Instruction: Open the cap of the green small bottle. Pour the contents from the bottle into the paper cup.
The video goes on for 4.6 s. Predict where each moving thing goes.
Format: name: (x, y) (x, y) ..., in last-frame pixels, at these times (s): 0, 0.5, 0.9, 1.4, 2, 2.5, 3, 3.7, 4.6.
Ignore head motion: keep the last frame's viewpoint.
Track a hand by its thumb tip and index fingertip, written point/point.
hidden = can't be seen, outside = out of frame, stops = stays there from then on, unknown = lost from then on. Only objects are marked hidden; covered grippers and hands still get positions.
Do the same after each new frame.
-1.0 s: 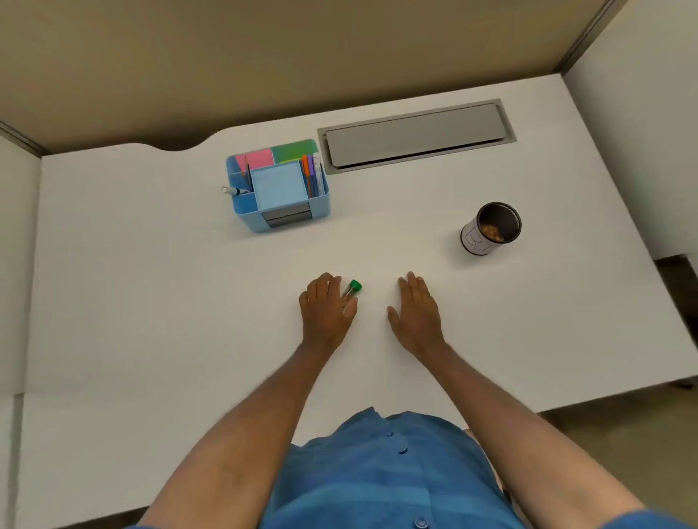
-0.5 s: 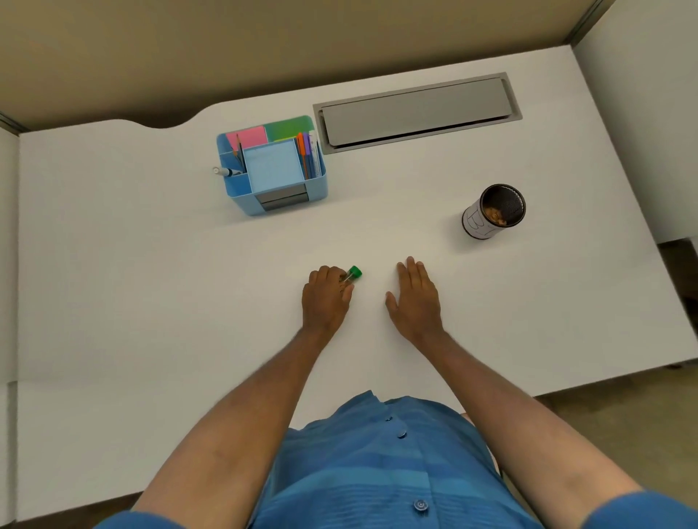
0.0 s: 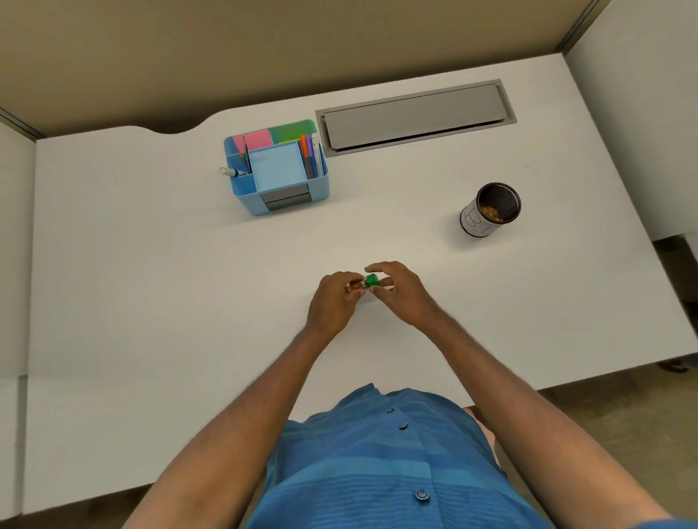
small clear bottle: (356, 286) (361, 308) (367, 319) (372, 318) (379, 305) (382, 299) (378, 295) (376, 282) (379, 286)
green bottle cap: (371, 280) (381, 306) (389, 317) (393, 315) (401, 299) (401, 291) (396, 288) (399, 270) (412, 273)
left hand: (360, 288)/(361, 280) (372, 313)/(374, 300) (378, 325)/(385, 312) (382, 324)/(387, 313) (389, 309)/(393, 297) (394, 303)/(396, 293) (390, 299)/(393, 289) (382, 289)/(380, 279) (384, 297)/(382, 287)
right hand: (375, 290)/(369, 270) (379, 317)/(378, 302) (390, 329)/(386, 314) (392, 330)/(393, 315) (404, 310)/(401, 297) (403, 303)/(399, 292) (398, 298)/(394, 288) (400, 277)/(397, 263) (409, 285)/(408, 273)

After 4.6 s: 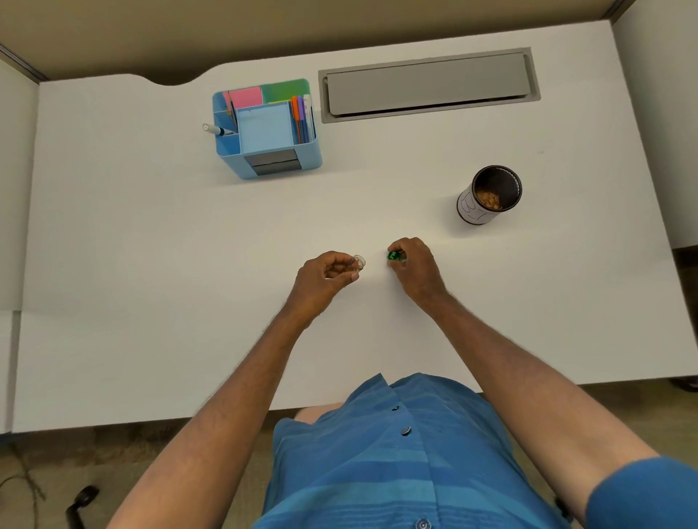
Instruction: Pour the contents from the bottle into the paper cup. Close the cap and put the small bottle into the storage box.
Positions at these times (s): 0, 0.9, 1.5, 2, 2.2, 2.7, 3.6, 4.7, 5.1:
small clear bottle: (351, 264) (520, 207) (526, 203) (519, 208) (512, 225) (463, 261) (368, 277) (317, 261) (312, 254)
green bottle cap: (395, 255) hidden hidden hidden hidden (396, 257) (353, 260) (303, 250) (300, 244)
left hand: (355, 276)/(355, 265) (480, 218)/(459, 185) (501, 214)/(484, 168) (487, 215)/(469, 166) (439, 225)/(428, 200) (400, 263)/(398, 255) (348, 260)/(346, 260) (299, 260)/(304, 245) (297, 256)/(301, 241)
right hand: (390, 267)/(390, 255) (516, 207)/(521, 202) (517, 207)/(523, 195) (513, 217)/(524, 205) (508, 236)/(515, 227) (459, 273)/(466, 262) (364, 282)/(367, 266) (319, 262)/(322, 255) (315, 252)/(317, 252)

